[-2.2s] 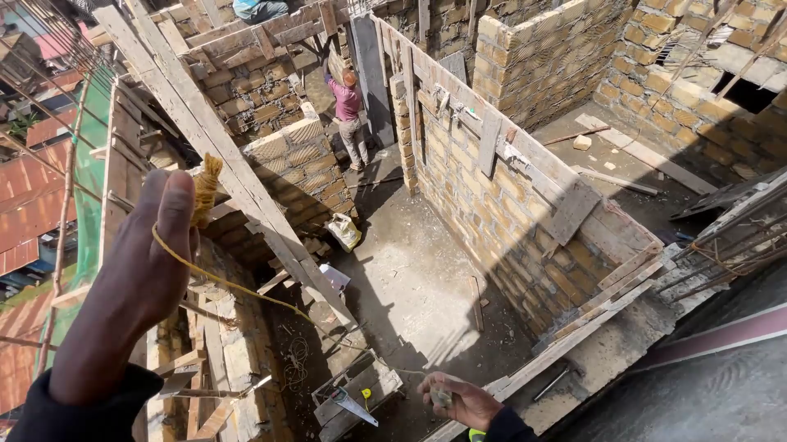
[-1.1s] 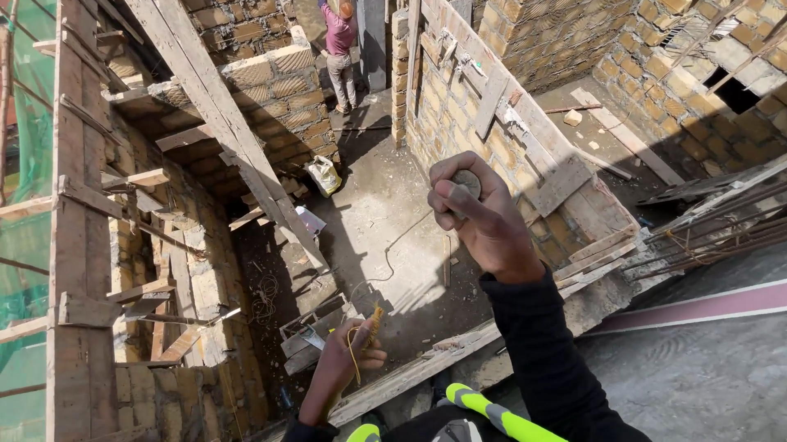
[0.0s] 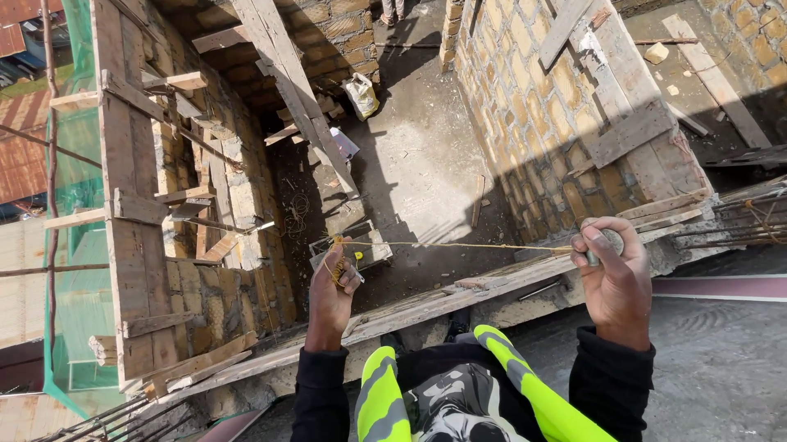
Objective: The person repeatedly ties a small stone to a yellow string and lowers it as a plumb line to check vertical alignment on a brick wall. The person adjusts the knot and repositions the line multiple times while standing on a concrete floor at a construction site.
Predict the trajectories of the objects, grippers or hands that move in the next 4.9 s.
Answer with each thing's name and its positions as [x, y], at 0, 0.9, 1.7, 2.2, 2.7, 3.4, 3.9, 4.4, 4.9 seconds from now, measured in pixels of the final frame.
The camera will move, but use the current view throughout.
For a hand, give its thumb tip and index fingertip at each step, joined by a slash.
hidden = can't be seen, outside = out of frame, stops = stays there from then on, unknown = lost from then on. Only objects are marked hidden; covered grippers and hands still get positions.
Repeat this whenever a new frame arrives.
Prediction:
yellow string bundle: [338, 260] [401, 259] [356, 268] [307, 278] [313, 344] [406, 345] [430, 330] [425, 331] [437, 328]
small gray plumb weight: [604, 246] [427, 264] [472, 263] [475, 258] [498, 261] [523, 279] [529, 303] [519, 316] [533, 314]
left hand: [340, 249]/[349, 237] [400, 246]/[414, 241] [342, 258]/[360, 248] [292, 263]/[317, 255] [341, 337]/[323, 331] [429, 326]/[434, 312] [470, 322]/[470, 311] [469, 316]/[463, 314] [480, 313]/[475, 294]
right hand: [589, 231]/[599, 227] [405, 280]/[414, 257] [460, 265]/[457, 266] [481, 259]/[464, 246] [507, 258]/[490, 242] [539, 258]/[525, 269] [540, 290]/[534, 297] [484, 314]/[474, 308] [490, 300]/[494, 299]

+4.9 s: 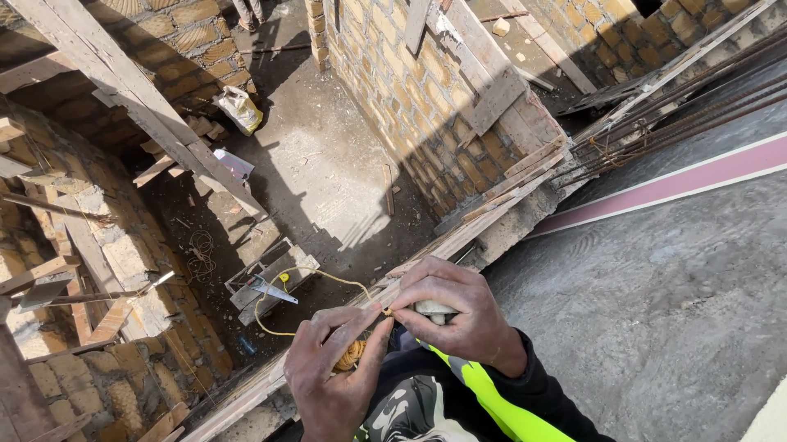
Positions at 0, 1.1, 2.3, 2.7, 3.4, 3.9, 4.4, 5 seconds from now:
yellow string bundle: [349, 355] [347, 345] [340, 350] [337, 344] [328, 356] [325, 354] [326, 351] [332, 360]
small gray plumb weight: [434, 309] [426, 309] [413, 328] [397, 319] [392, 339] [392, 327] [393, 324] [386, 337]
left hand: [389, 322]/[377, 306] [371, 308]/[368, 300] [367, 325]/[381, 328] [357, 324]/[360, 319] [348, 337]/[367, 334] [354, 329]/[359, 320] [352, 326]/[362, 339] [350, 340]/[361, 340]
right hand: [392, 309]/[395, 307] [390, 306]/[385, 301] [377, 315]/[381, 316] [365, 318]/[364, 311] [362, 329]/[360, 326] [359, 322]/[362, 319] [362, 322]/[362, 320] [359, 333]/[360, 325]

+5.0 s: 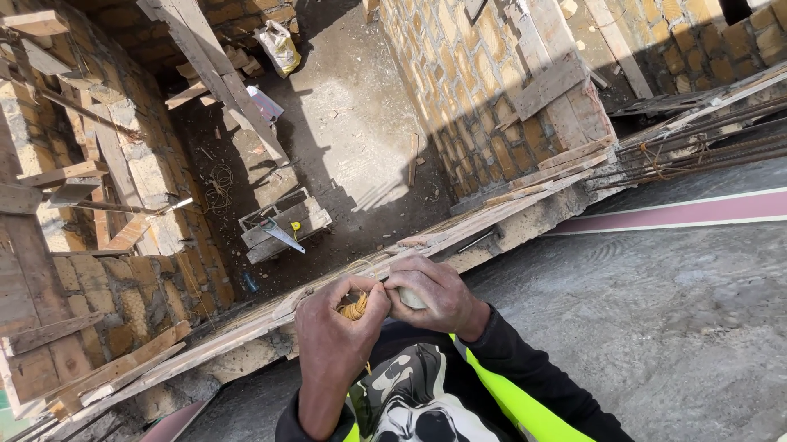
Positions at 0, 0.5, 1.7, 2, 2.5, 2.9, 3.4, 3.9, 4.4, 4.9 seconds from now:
yellow string bundle: [354, 308] [351, 307] [347, 314] [356, 306] [343, 317] [342, 308] [352, 298] [354, 299] [356, 303] [345, 288]
small gray plumb weight: [412, 297] [418, 295] [424, 292] [416, 292] [418, 295] [420, 294] [425, 290] [425, 282] [423, 278] [408, 285]
left hand: [376, 293]/[386, 295] [381, 289]/[386, 285] [383, 292]/[391, 280] [379, 289]/[379, 279] [376, 298]/[375, 284] [381, 295]/[385, 284] [373, 285]/[381, 278] [388, 287]/[390, 294] [370, 276]/[375, 294] [371, 268]/[376, 281]
right hand: [384, 288]/[388, 281] [388, 283]/[389, 281] [393, 286]/[394, 284] [383, 284]/[383, 280] [389, 288]/[389, 288] [391, 289]/[389, 287] [400, 291]/[391, 292] [398, 284]/[393, 283] [403, 278]/[389, 280] [377, 287]/[380, 287]

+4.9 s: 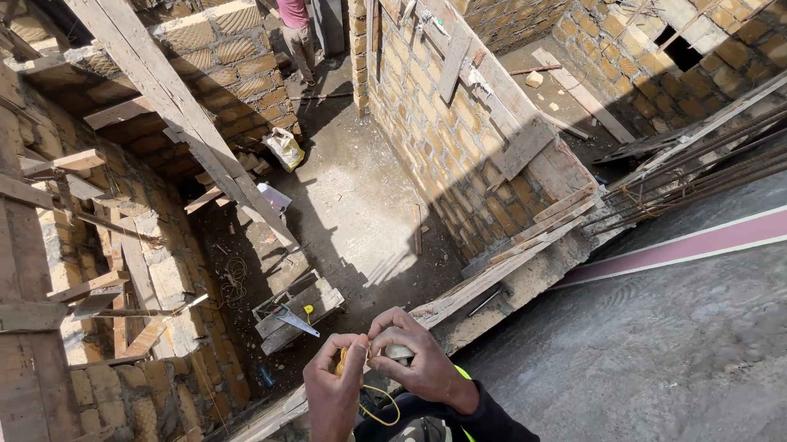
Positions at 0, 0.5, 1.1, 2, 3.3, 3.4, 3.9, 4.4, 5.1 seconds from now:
yellow string bundle: [342, 363] [378, 391] [347, 362] [363, 363] [340, 356] [333, 354] [349, 356] [357, 355] [335, 349]
small gray plumb weight: [398, 352] [404, 346] [421, 339] [413, 319] [393, 320] [391, 321] [397, 323] [392, 322] [389, 336]
left hand: [364, 340]/[372, 353] [385, 359]/[387, 386] [365, 341]/[380, 355] [390, 340]/[393, 333] [366, 334]/[376, 337] [355, 329]/[365, 351] [384, 341]/[375, 343] [378, 345]/[374, 326] [353, 326]/[359, 323]
right hand: [368, 358]/[373, 358] [378, 354]/[379, 354] [393, 348]/[396, 347] [404, 322]/[402, 315] [389, 324]/[389, 327] [387, 327]/[388, 328] [388, 320]/[399, 331] [391, 332]/[385, 312] [411, 345]/[372, 327]

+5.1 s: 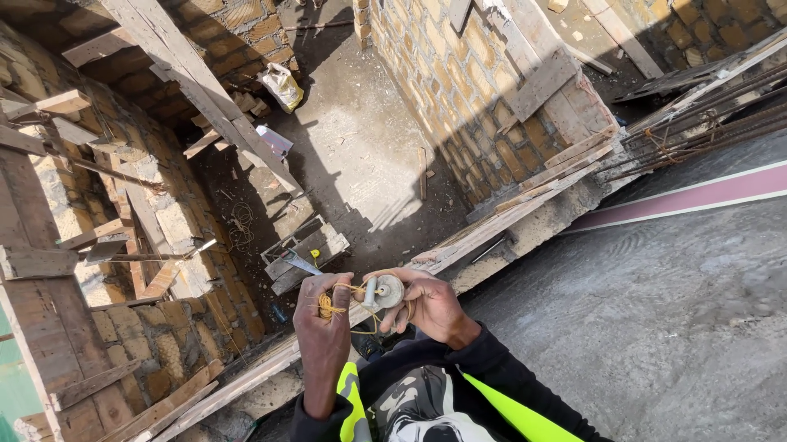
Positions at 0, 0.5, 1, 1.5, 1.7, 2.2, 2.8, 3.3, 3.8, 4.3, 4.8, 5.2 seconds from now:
yellow string bundle: [327, 306] [342, 318] [356, 326] [299, 351] [261, 404] [371, 421] [397, 362] [412, 353] [415, 332] [422, 324] [427, 323] [428, 320]
small gray plumb weight: [384, 291] [401, 282] [403, 296] [417, 271] [421, 268] [418, 265] [384, 275] [376, 275] stops
left hand: [345, 284]/[352, 279] [365, 299]/[368, 322] [393, 315]/[388, 338] [333, 333]/[331, 331] [317, 380]/[321, 374] [412, 397]/[409, 418] [399, 343]/[409, 354] [408, 339]/[419, 340] [407, 317]/[424, 319] [414, 310]/[430, 311] [421, 309]/[433, 310] [422, 306]/[435, 310]
right hand: [407, 300]/[367, 281] [408, 266]/[371, 259] [400, 275]/[394, 281] [412, 254]/[381, 241] [414, 251]/[404, 246] [415, 249]/[401, 258] [400, 280]/[397, 288] [402, 278]/[400, 284] [403, 285]/[402, 289] stops

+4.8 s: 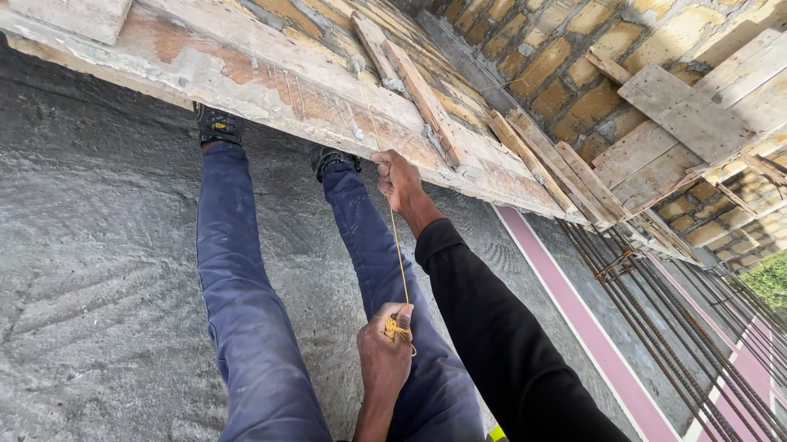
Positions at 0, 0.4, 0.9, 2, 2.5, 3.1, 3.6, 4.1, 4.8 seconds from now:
yellow string bundle: [393, 328] [399, 328] [405, 330] [341, 375] outside outside hidden hidden hidden
small gray plumb weight: [355, 64] [356, 65] [357, 66] [431, 126] [455, 376] outside hidden outside outside
left hand: [409, 307]/[415, 312] [415, 306]/[419, 321] [427, 312]/[432, 322] [390, 362]/[326, 295] [424, 438]/[418, 381] unknown
right hand: [379, 156]/[372, 156] [383, 155]/[373, 157] [394, 145]/[382, 151] [460, 275]/[443, 291] outside outside unknown

